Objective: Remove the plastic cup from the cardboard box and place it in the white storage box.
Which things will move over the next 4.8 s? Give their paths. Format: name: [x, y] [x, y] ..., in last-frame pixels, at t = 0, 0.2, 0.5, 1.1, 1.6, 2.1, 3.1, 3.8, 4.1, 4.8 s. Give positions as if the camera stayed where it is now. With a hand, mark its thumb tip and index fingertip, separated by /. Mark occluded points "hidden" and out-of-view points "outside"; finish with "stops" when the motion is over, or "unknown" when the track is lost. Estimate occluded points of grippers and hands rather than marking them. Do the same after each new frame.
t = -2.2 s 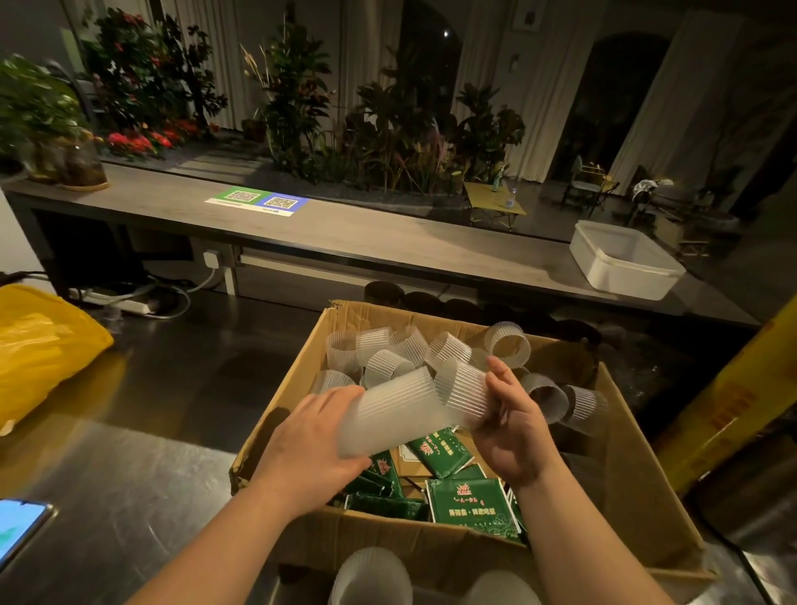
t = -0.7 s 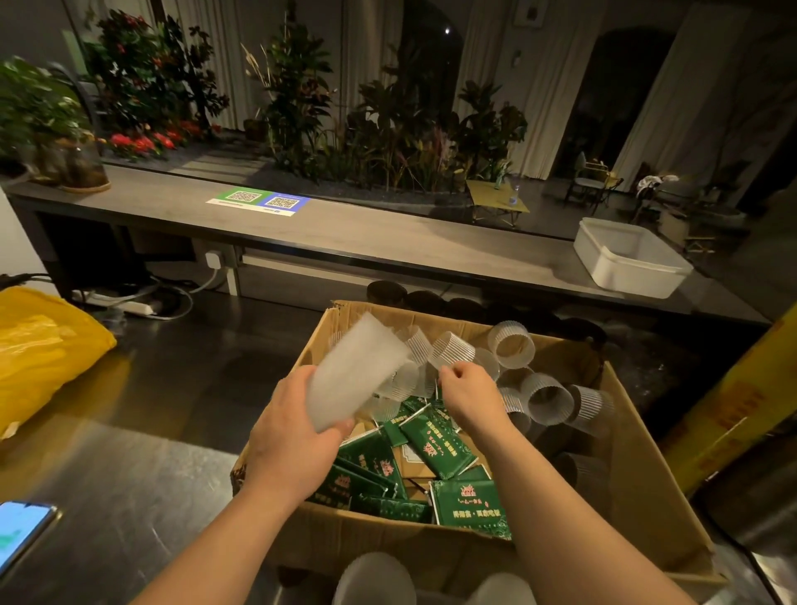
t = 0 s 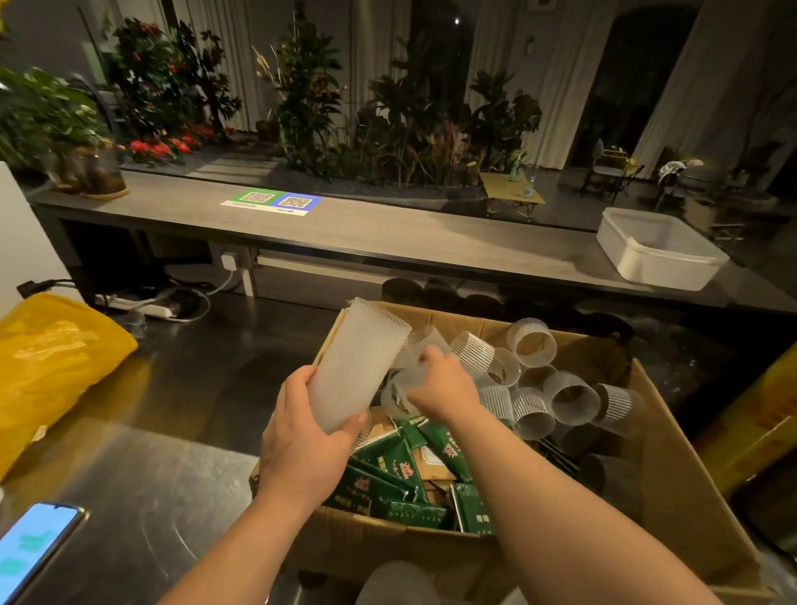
stack of translucent ribbed plastic cups: [356, 364] [371, 373] [385, 386] [353, 359] [366, 368] [412, 392] [446, 512] outside outside outside
clear ribbed plastic cup: [405, 392] [462, 335] [448, 342] hidden hidden hidden hidden hidden hidden hidden
clear ribbed plastic cup: [402, 403] [402, 403] [399, 398] [396, 391] [425, 378] [467, 353] hidden hidden hidden hidden
left hand: [363, 411]/[315, 367] [370, 419]/[328, 366] [378, 430]/[344, 367] [361, 407]/[315, 363] [369, 415]/[327, 366] [389, 447]/[367, 376] [426, 567]/[394, 460] outside outside outside
right hand: [413, 391]/[419, 360] [460, 335]/[474, 339] [431, 340]/[438, 312] [408, 414]/[400, 402] [423, 376]/[445, 385] [469, 357]/[475, 300] [456, 495]/[457, 360] outside outside outside

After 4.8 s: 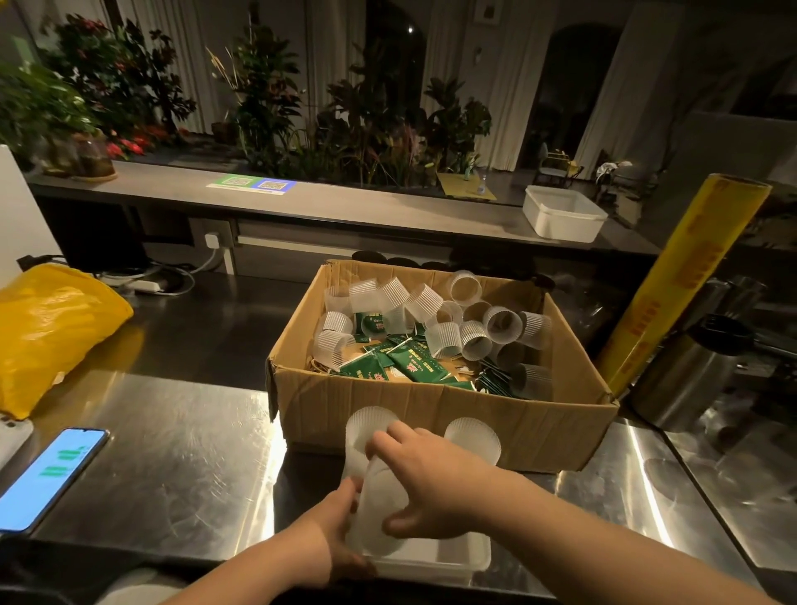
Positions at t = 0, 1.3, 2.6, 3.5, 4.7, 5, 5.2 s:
stack of translucent ribbed plastic cups: hidden hidden [345, 316] [361, 329] [352, 323] [363, 331] [367, 330]
clear ribbed plastic cup: [442, 338] [442, 338] [433, 338] [367, 332] hidden hidden hidden
clear ribbed plastic cup: [364, 296] [364, 296] [364, 296] [364, 296] [373, 306] [369, 324] hidden
left hand: [390, 563]/[380, 468] [338, 422]/[352, 410] [356, 335]/[348, 293] [372, 348]/[362, 304] [364, 343]/[352, 303] [371, 353]/[361, 307] [373, 355]/[368, 304]
right hand: [378, 517]/[361, 447] [395, 413]/[395, 398] [434, 327]/[442, 332] [358, 325]/[358, 302] [387, 307]/[391, 293] [377, 335]/[383, 331] [365, 344]/[379, 339]

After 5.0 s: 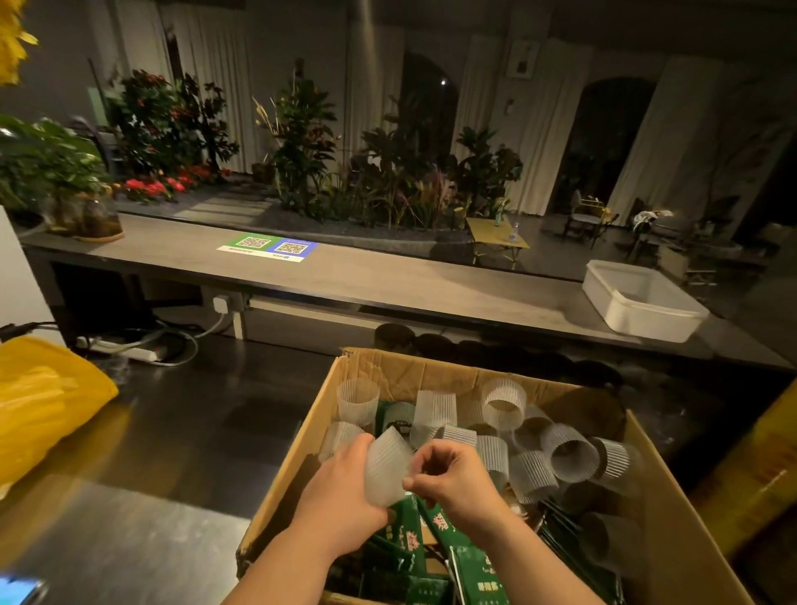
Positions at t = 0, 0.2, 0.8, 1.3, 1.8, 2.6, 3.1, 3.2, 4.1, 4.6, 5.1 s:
stack of translucent ribbed plastic cups: [384, 474] [389, 477] [362, 486] [362, 482] [370, 468] [363, 454] [386, 458] [385, 457] [370, 484] [383, 459] [379, 463]
clear ribbed plastic cup: [340, 442] [340, 442] [340, 442] [390, 430] [378, 441] hidden hidden hidden hidden hidden hidden
clear ribbed plastic cup: [359, 402] [359, 402] [359, 402] [359, 402] [359, 402] [367, 392] [399, 430] hidden hidden hidden hidden
clear ribbed plastic cup: hidden hidden hidden hidden hidden hidden [349, 420] [349, 420] [352, 418] [395, 427] hidden
left hand: [393, 512]/[382, 435] [395, 516]/[393, 432] [368, 501]/[333, 448] [376, 514]/[344, 448] [374, 499]/[359, 432] [377, 475]/[339, 413] [390, 492]/[379, 433] [390, 497]/[378, 439] [363, 513]/[343, 449] [392, 494]/[372, 444] [392, 498]/[366, 440]
right hand: [403, 485]/[411, 480] [385, 509]/[405, 495] [358, 428]/[362, 407] [392, 427]/[402, 433] [395, 451]/[389, 449] [365, 399]/[379, 404] [404, 438]/[408, 391] [396, 441]/[397, 400] [348, 414]/[345, 418] [408, 430]/[399, 438] [412, 420]/[414, 410]

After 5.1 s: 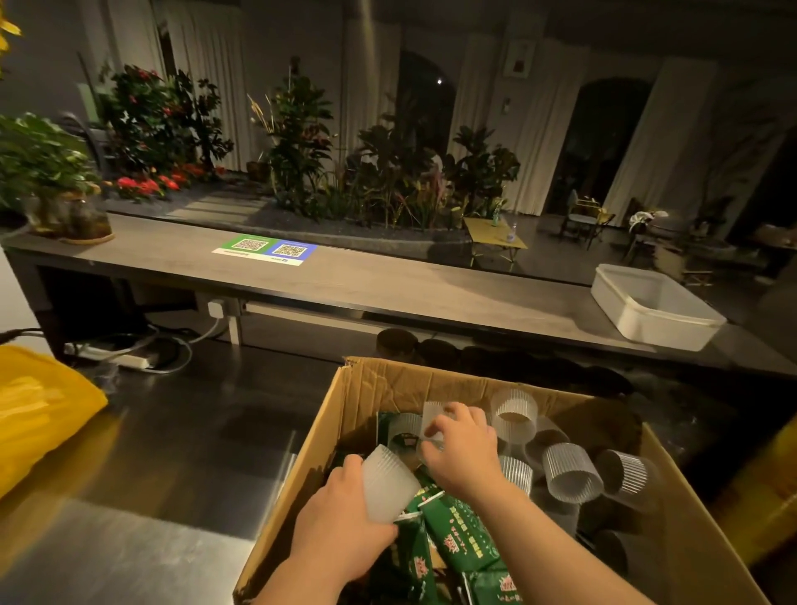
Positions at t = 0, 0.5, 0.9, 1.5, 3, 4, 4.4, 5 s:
stack of translucent ribbed plastic cups: [387, 484] [391, 483] [406, 490] [402, 490] [400, 493] [396, 491] [397, 489] [392, 484]
clear ribbed plastic cup: [437, 420] [458, 411] [445, 455] hidden hidden hidden hidden hidden
clear ribbed plastic cup: [573, 473] [573, 473] [573, 473] [573, 473] [475, 477] [424, 460] hidden hidden
left hand: [401, 522]/[373, 458] [403, 520]/[378, 458] [416, 531]/[403, 453] [412, 532]/[393, 460] [403, 536]/[388, 462] [397, 534]/[380, 464] [395, 535]/[379, 463] [394, 527]/[374, 461]
right hand: [420, 436]/[422, 424] [444, 440]/[458, 409] [443, 444]/[431, 452] [479, 455]/[497, 448] [491, 468]/[489, 443] [449, 483]/[438, 481] [426, 475]/[418, 475] [455, 438]/[448, 451]

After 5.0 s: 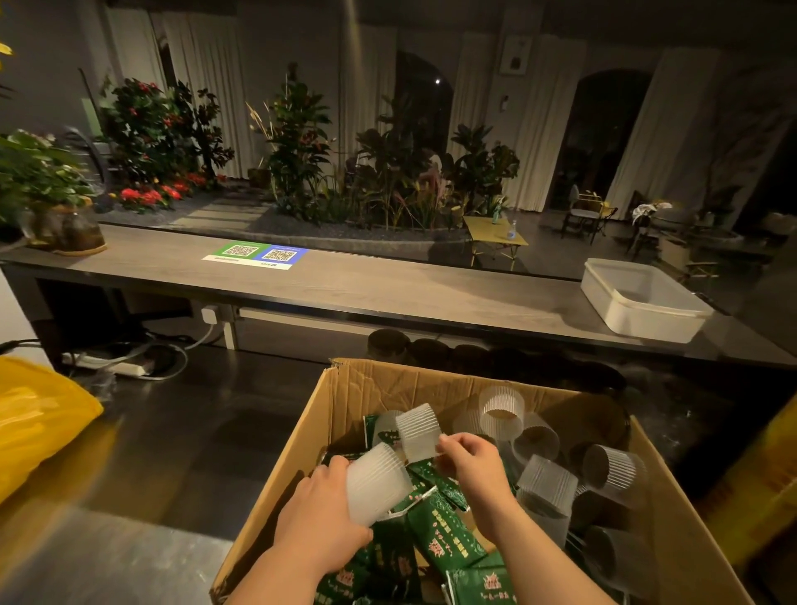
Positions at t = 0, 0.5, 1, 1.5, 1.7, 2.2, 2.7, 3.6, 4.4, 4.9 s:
stack of translucent ribbed plastic cups: [375, 484] [371, 484] [368, 490] [370, 489] [370, 490] [382, 479] [394, 493] [394, 481] [397, 487] [401, 489]
clear ribbed plastic cup: [387, 428] [387, 428] [388, 431] [374, 432] [372, 433] [404, 436] hidden hidden hidden hidden
clear ribbed plastic cup: [501, 412] [501, 412] [501, 412] [501, 412] [501, 412] [501, 412] [502, 408] [422, 433] hidden hidden
clear ribbed plastic cup: [547, 485] [547, 485] [547, 485] [547, 485] [547, 485] [547, 485] [547, 485] [547, 485] [501, 475] [469, 468]
left hand: [376, 526]/[358, 461] [373, 529]/[349, 462] [354, 524]/[339, 462] [356, 526]/[342, 463] [355, 529]/[342, 464] [381, 527]/[361, 457] [389, 541]/[375, 465] [395, 526]/[371, 461] [391, 533]/[377, 466] [395, 536]/[383, 463]
right hand: [438, 437]/[431, 450] [422, 439]/[415, 480] [396, 426]/[403, 410] [376, 426]/[388, 427] [367, 431]/[393, 398] [424, 449]/[416, 445] [471, 427]/[467, 426] [453, 432]/[442, 439] [523, 474]/[528, 431] [477, 450]/[466, 458]

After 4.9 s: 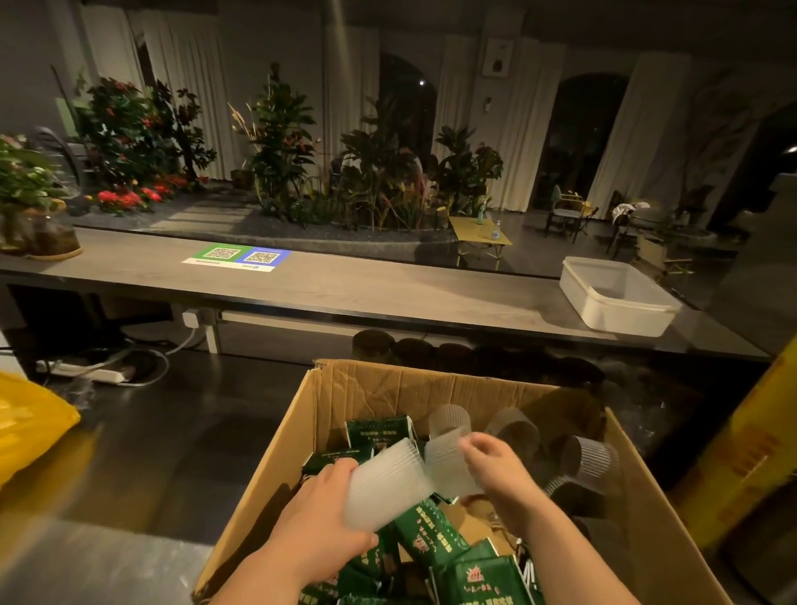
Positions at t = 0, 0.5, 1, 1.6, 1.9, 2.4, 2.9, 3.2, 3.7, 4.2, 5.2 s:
stack of translucent ribbed plastic cups: [385, 486] [395, 506] [389, 500] [383, 484] [379, 481] [386, 485] [388, 482] [386, 480] [384, 490] stops
clear ribbed plastic cup: [452, 464] [425, 494] hidden hidden hidden hidden hidden hidden hidden hidden hidden
clear ribbed plastic cup: hidden [522, 502] [507, 504] [411, 466] hidden hidden hidden hidden hidden hidden hidden
clear ribbed plastic cup: [448, 423] [448, 423] [448, 423] [448, 423] [450, 428] [434, 426] [439, 442] [442, 443] [438, 457] [413, 465] hidden
clear ribbed plastic cup: [513, 433] [513, 433] [513, 433] [513, 433] [513, 433] [513, 433] [513, 433] [513, 433] [513, 433] [513, 433] [445, 455]
left hand: [379, 533]/[367, 461] [384, 553]/[385, 477] [379, 550]/[372, 477] [375, 528]/[360, 460] [372, 525]/[356, 459] [374, 529]/[360, 462] [379, 532]/[364, 464] [377, 529]/[361, 460] [373, 537]/[362, 470] stops
right hand: [459, 446]/[449, 454] [421, 485]/[411, 499] [515, 488]/[508, 479] [431, 473]/[422, 480] [448, 444]/[449, 426] [454, 416]/[449, 413] [462, 415]/[440, 426] [468, 415]/[435, 427] [446, 453]/[443, 425] [428, 465]/[407, 450] [459, 438]/[453, 418]

